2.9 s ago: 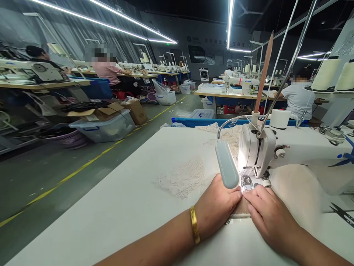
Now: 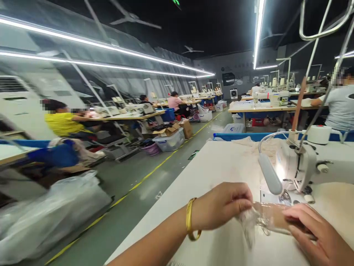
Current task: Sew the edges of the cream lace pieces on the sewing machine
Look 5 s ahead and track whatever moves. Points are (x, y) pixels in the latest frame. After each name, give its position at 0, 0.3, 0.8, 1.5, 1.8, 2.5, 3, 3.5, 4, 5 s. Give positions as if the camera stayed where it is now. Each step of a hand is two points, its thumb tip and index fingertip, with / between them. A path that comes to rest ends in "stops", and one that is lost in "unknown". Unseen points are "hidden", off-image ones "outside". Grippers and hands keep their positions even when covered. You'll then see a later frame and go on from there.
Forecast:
cream lace piece: (248, 225) (295, 245) (295, 237) (297, 237) (298, 242) (271, 222) (273, 218) (275, 222) (277, 216) (277, 212)
left hand: (250, 202)/(247, 209) (290, 211)/(285, 222) (288, 212)/(281, 219) (290, 210)/(279, 217) (290, 216)/(279, 225) (283, 213)/(272, 203) (275, 191)/(272, 193) (274, 198)/(275, 208) (280, 210)/(279, 197) (281, 206)/(282, 200)
right hand: (292, 233)/(280, 218) (292, 225)/(290, 226) (290, 223)/(292, 223) (291, 215)/(296, 220) (294, 224)/(301, 236) (299, 222)/(295, 229) (305, 234)/(295, 239) (304, 233)/(297, 241) (300, 223)/(285, 223) (298, 222)/(291, 230)

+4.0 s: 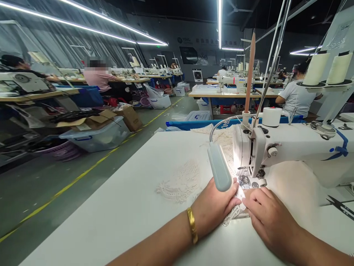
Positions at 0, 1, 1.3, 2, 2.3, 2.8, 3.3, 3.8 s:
cream lace piece: (235, 209) (235, 206) (239, 195) (239, 192) (239, 191) (238, 188) (237, 187) (235, 179)
left hand: (239, 200)/(239, 187) (240, 197)/(241, 190) (235, 201)/(238, 212) (236, 200)/(239, 208) (235, 198)/(240, 205) (237, 194)/(240, 199) (235, 196)/(241, 200) (235, 189)/(240, 192)
right hand: (256, 208)/(243, 212) (254, 208)/(248, 218) (252, 206)/(246, 214) (252, 205)/(250, 215) (253, 202)/(249, 211) (253, 200)/(245, 203) (252, 200)/(246, 206) (256, 191)/(247, 185)

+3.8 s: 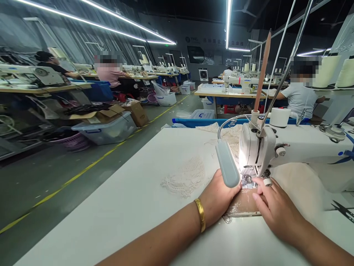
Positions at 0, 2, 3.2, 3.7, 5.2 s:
cream lace piece: (185, 177) hidden (247, 235) (245, 231) (247, 229)
right hand: (260, 191)/(251, 184) (258, 201)/(250, 200) (256, 226)/(250, 221) (251, 212)/(255, 216) (253, 203)/(258, 207)

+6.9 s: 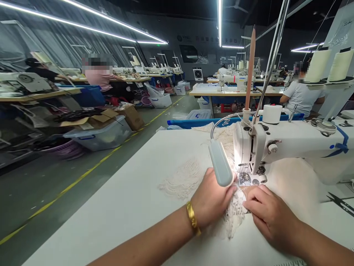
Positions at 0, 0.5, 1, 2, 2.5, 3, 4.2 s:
cream lace piece: (234, 210) (232, 213) (224, 208) (227, 209) (232, 210) (231, 213) (235, 203)
right hand: (259, 209)/(247, 216) (258, 211)/(242, 211) (258, 210)/(242, 214) (259, 211)/(243, 214) (260, 211)/(244, 213) (258, 210)/(244, 214) (256, 206)/(242, 206)

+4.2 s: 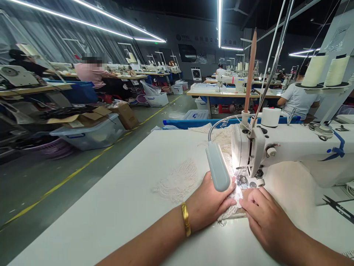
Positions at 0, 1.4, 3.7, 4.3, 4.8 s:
cream lace piece: (232, 207) (237, 195) (224, 152) hidden hidden
cream lace piece: (177, 182) (177, 182) (177, 182) (174, 190) hidden
right hand: (254, 211)/(239, 210) (254, 208)/(240, 210) (252, 207)/(244, 200) (250, 210)/(243, 207) (249, 209)/(243, 207)

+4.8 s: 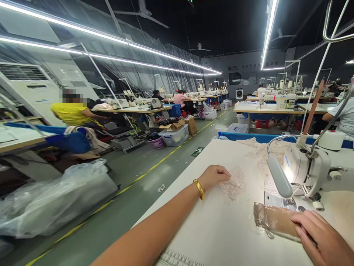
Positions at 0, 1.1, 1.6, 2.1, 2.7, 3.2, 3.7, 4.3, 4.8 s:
cream lace piece: hidden (295, 242) (296, 242) (286, 247) (275, 224) (276, 221) (276, 222) (282, 220) (282, 217)
right hand: (298, 229)/(290, 225) (294, 228)/(293, 225) (295, 226)/(296, 227) (294, 253)/(302, 262) (303, 228)/(296, 231) (308, 238)/(302, 245) (307, 236)/(301, 245) (306, 233)/(294, 236) (304, 228)/(296, 237)

